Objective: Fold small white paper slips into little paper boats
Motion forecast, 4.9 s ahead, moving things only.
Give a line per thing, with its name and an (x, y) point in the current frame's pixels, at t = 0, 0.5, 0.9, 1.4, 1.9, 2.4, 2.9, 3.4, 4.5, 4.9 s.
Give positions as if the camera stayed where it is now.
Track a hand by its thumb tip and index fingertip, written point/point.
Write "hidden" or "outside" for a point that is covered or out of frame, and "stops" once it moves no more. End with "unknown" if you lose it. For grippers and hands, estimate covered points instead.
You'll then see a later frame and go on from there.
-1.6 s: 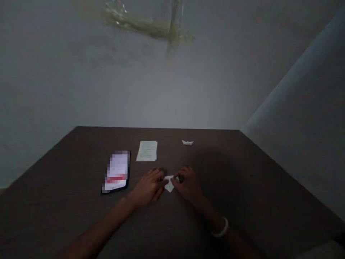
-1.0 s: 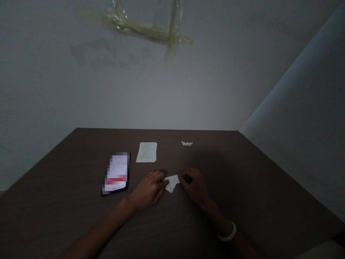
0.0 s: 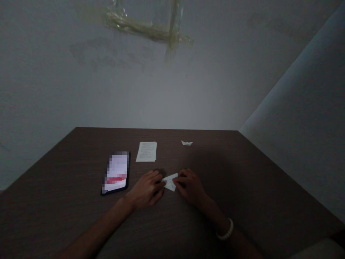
partly folded white paper slip: (170, 182) (170, 182) (168, 182) (169, 182) (166, 184) (163, 186) (163, 187) (164, 187) (168, 185) (168, 185)
left hand: (163, 190)/(165, 189) (162, 189)/(159, 193) (162, 189)/(160, 193) (162, 188)/(160, 192) (163, 181)/(164, 178) (163, 179)/(160, 177) (161, 175)/(159, 176) (159, 176)/(160, 177) (164, 184)/(167, 179) (164, 185)/(167, 178)
right hand: (176, 182)/(173, 182) (176, 181)/(174, 182) (170, 180)/(171, 181) (174, 178)/(174, 180) (172, 196)/(169, 192) (168, 202)/(164, 197) (168, 201)/(164, 197) (170, 197)/(167, 196) (172, 188)/(175, 182) (173, 187)/(174, 182)

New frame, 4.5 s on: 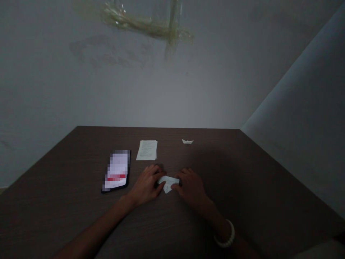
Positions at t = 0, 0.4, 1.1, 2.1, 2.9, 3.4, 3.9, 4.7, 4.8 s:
partly folded white paper slip: (168, 183) (168, 183) (167, 184) (166, 178) (166, 180) (168, 175) stops
left hand: (164, 182)/(167, 177) (164, 183)/(168, 177) (163, 183)/(164, 179) (162, 178)/(164, 180) (162, 180)/(164, 180) (159, 175)/(161, 176) (159, 177)/(162, 174) (163, 181)/(164, 183) (163, 182)/(163, 184)
right hand: (173, 186)/(176, 181) (173, 185)/(175, 180) (173, 186)/(173, 181) (171, 179)/(169, 180) (169, 181)/(168, 182) (178, 176)/(174, 178) (180, 175)/(175, 176) (178, 180)/(176, 182) (178, 181)/(176, 182)

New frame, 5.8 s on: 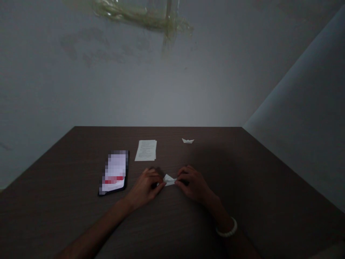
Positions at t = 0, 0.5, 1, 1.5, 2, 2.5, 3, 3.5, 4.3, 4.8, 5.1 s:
left hand: (165, 184)/(163, 187) (165, 183)/(162, 186) (165, 182)/(162, 185) (164, 181)/(162, 184) (164, 182)/(162, 184) (163, 182)/(162, 184) (161, 182)/(160, 184) (163, 185)/(162, 184) (162, 183)/(160, 186) (159, 181)/(161, 185) (158, 181)/(164, 183)
right hand: (176, 182)/(177, 183) (174, 181)/(177, 182) (174, 181)/(176, 182) (174, 180)/(176, 182) (174, 180)/(176, 182) (174, 181)/(171, 182) (176, 183)/(167, 186) (175, 180)/(169, 179) (175, 180)/(171, 181) (174, 184)/(166, 186) (173, 184)/(167, 187)

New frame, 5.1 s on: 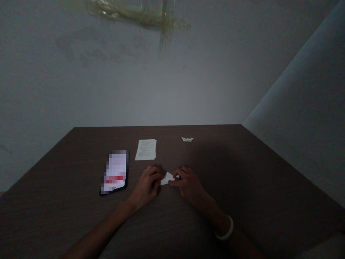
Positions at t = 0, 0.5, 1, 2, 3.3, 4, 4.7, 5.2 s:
left hand: (159, 180)/(165, 181) (162, 189)/(167, 187) (162, 189)/(167, 188) (166, 193)/(173, 187) (165, 184)/(167, 184) (161, 182)/(166, 182) stops
right hand: (174, 182)/(168, 185) (178, 183)/(171, 183) (185, 183)/(178, 183) (175, 178)/(174, 177) (179, 199)/(170, 193) (174, 194)/(168, 187) (175, 194)/(169, 188) (183, 204)/(175, 200)

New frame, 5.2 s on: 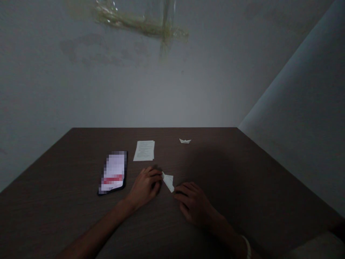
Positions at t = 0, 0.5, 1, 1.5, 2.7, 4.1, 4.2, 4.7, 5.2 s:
left hand: (159, 182)/(164, 183) (162, 182)/(164, 181) (164, 187)/(164, 180) (159, 185)/(164, 175) (162, 183)/(164, 185) (162, 181)/(166, 183) (162, 182)/(166, 184) stops
right hand: (180, 204)/(173, 199) (173, 204)/(165, 197) (170, 210)/(163, 202) (172, 207)/(167, 205) (169, 186)/(170, 181) (169, 184)/(170, 183) stops

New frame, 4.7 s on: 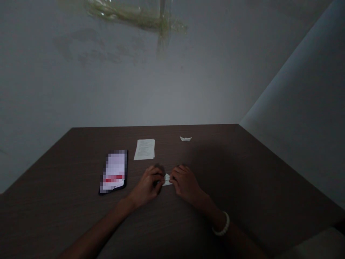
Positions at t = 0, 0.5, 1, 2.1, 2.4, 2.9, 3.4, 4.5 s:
left hand: (163, 181)/(165, 185) (163, 181)/(165, 184) (162, 182)/(164, 183) (160, 184)/(161, 181) (156, 184)/(160, 181) (161, 184)/(161, 181) (162, 181)/(162, 183) (163, 182)/(166, 182)
right hand: (172, 180)/(171, 182) (171, 180)/(171, 182) (171, 189)/(164, 186) (176, 188)/(169, 186) (177, 187)/(169, 186) (179, 186)/(170, 183) (173, 179)/(171, 171) (175, 180)/(170, 181)

